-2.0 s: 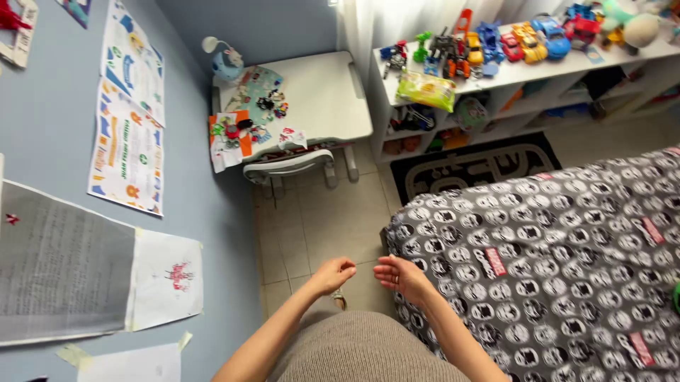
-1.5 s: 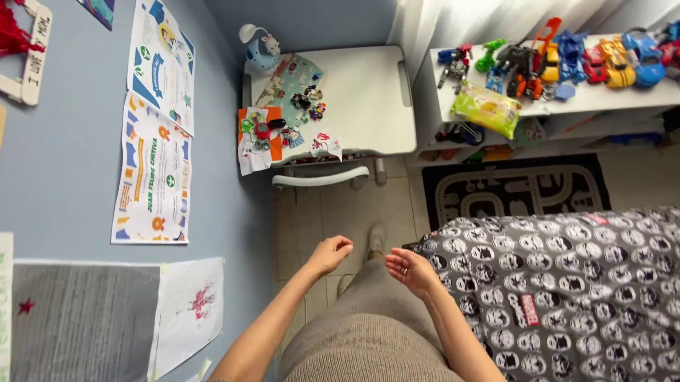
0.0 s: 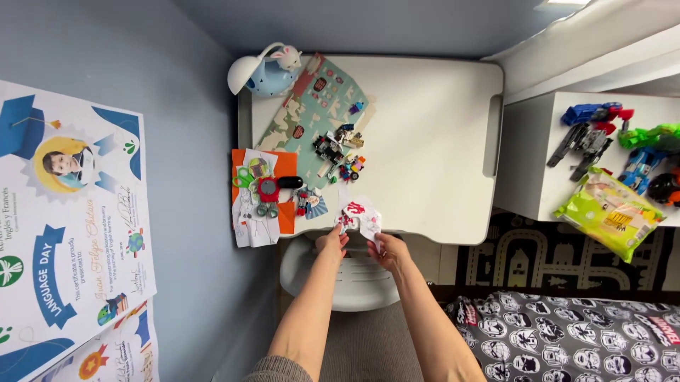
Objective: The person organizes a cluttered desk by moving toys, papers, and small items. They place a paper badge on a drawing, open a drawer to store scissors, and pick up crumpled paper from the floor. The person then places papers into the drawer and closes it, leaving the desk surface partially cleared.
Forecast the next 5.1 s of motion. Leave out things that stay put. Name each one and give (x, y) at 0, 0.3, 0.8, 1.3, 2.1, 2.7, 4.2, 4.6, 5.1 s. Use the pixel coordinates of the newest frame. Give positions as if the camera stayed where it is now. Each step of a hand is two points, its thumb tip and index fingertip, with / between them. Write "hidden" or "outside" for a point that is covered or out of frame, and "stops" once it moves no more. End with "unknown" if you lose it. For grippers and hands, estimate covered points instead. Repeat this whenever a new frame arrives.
white paper cutout with red drawing: (359, 216) (366, 214) (386, 204) (391, 204) (385, 196) stops
black oval case: (290, 183) (290, 183) (290, 183) (290, 183) (287, 173) (340, 179) (425, 194) stops
red toy with grey rings: (268, 193) (268, 193) (268, 193) (268, 193) (266, 179) (266, 183) (439, 199) (464, 193) (456, 192)
left hand: (341, 222)/(337, 232) (347, 231)/(346, 230) (377, 227)/(378, 226) (330, 223)/(334, 222) (278, 185)/(254, 180) (277, 189)/(253, 183) (443, 212)/(433, 193) (408, 211)/(403, 202) (343, 206)/(336, 199)
right hand: (375, 233)/(378, 235) (391, 230)/(394, 228) (395, 221)/(400, 222) (403, 220)/(414, 221) (291, 184)/(294, 164) (336, 189)/(343, 175) (445, 203)/(449, 195) (468, 195)/(474, 189) (460, 193)/(470, 190)

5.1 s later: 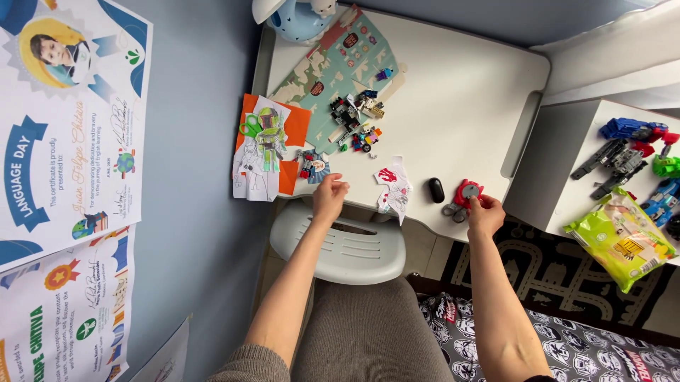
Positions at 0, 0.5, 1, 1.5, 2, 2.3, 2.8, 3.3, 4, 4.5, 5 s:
small grey and red brick toy: (308, 163) (307, 155) (307, 156) (349, 168) (388, 185) (407, 196) (454, 217) (487, 216) (485, 211) stops
black brick vehicle: (345, 112) (345, 112) (345, 112) (345, 112) (345, 112) (345, 111) (351, 122) (479, 149) (485, 150) (478, 153) (478, 153)
left hand: (347, 185)/(341, 177) (314, 164)/(292, 145) (310, 160)/(293, 142) (353, 170)/(339, 145) (352, 138)/(348, 124) (352, 130)/(343, 111) (359, 130)/(354, 115) (476, 157)/(484, 153) (486, 155)/(490, 157) (413, 164)/(416, 153) (326, 166)/(322, 159)
right hand: (471, 196)/(482, 196) (436, 191)/(446, 183) (415, 185)/(427, 178) (357, 168)/(356, 158) (393, 179)/(393, 175) (416, 192)/(416, 188) (468, 214)/(469, 213) (495, 211)/(503, 207) (493, 208)/(500, 202) (497, 207)/(507, 198) (414, 189)/(422, 176)

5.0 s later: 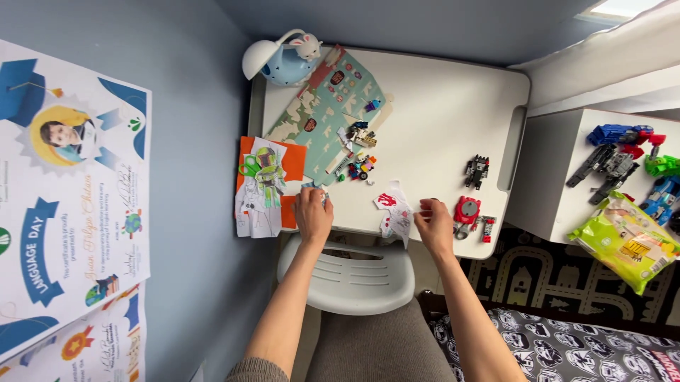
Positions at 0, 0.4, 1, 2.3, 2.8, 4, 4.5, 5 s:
blue striped paper badge: (316, 191) (316, 191) (313, 197) (375, 251) (391, 249) (393, 246) (401, 230) (409, 216)
tiny blue and red cutout: hidden hidden hidden hidden hidden (389, 215) (404, 202) (412, 181)
left hand: (327, 202)/(322, 195) (275, 168)/(273, 166) (310, 205)/(302, 203) (366, 222)/(361, 218) (338, 208)/(341, 207) (386, 218)/(385, 217) (389, 208)/(391, 212) (365, 215)/(374, 211)
right hand: (416, 215)/(422, 201) (368, 213)/(371, 201) (322, 200)/(328, 197) (367, 226)/(363, 225) (387, 231)/(384, 229) (390, 225)/(391, 224) (400, 209)/(401, 208) (413, 195)/(415, 198)

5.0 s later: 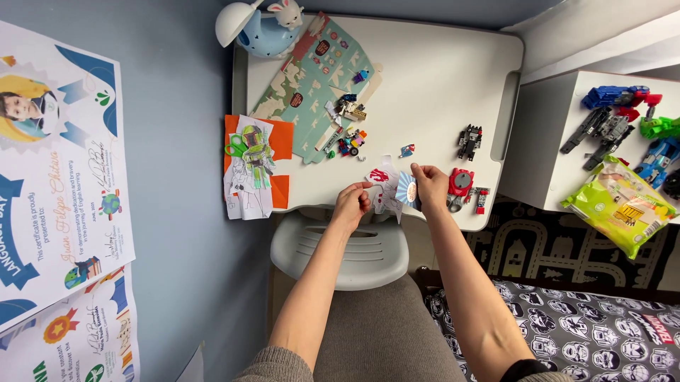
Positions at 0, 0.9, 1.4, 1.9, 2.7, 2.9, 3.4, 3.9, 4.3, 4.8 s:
white paper cutout with red drawing: (385, 185) (385, 185) (385, 185) (398, 182) (385, 178) (385, 179) (386, 187) (330, 176) (266, 159) (260, 159)
blue striped paper badge: (407, 189) (404, 225) (396, 201) (403, 202) (388, 199) (388, 202) (391, 210) (337, 201) (279, 181) (269, 184)
left hand: (362, 189)/(371, 185) (377, 221)/(369, 219) (380, 210)/(379, 217) (380, 211)/(379, 217) (387, 211)/(385, 222) (385, 214)/(386, 220) (384, 225)/(385, 230) (293, 210)/(303, 212) (241, 163)/(242, 166) (235, 146)/(225, 151)
right hand: (410, 166)/(413, 170) (413, 218)/(409, 218) (405, 198)/(406, 196) (405, 201)/(416, 195) (396, 200)/(402, 203) (393, 205)/(400, 206) (394, 213)/(400, 214) (344, 203)/(349, 195) (284, 183)/(288, 177) (276, 186)/(278, 180)

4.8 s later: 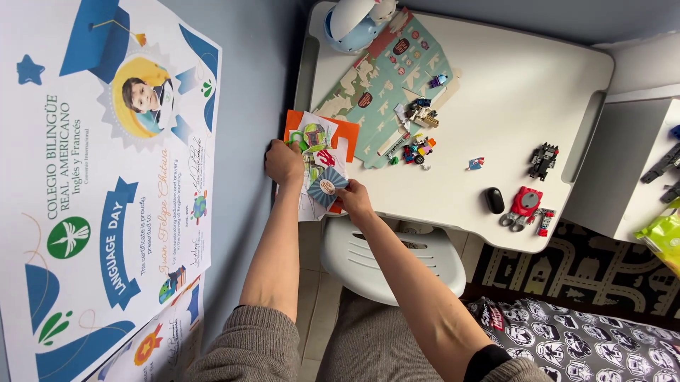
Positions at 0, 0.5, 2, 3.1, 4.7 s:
green-handled scissors: (299, 143) (304, 145) (441, 235) (466, 323) outside
light grey plastic chair: (385, 263) (385, 263) (385, 263) (382, 265) outside
left hand: (296, 144)/(284, 148) (292, 147)/(290, 148) (386, 241)/(392, 245) (379, 295)/(373, 295) outside
right hand: (333, 188)/(334, 183) (340, 189)/(339, 184) (451, 215)/(437, 210) (457, 290)/(455, 290) outside

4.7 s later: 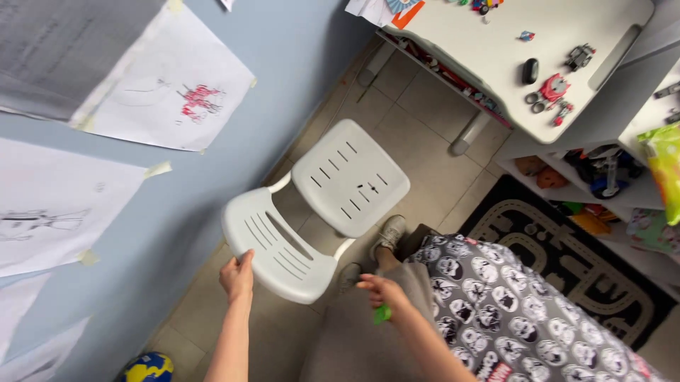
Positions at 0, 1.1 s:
green-handled scissors: (381, 313) (425, 275)
right hand: (368, 278)/(363, 277) (419, 243)/(415, 245)

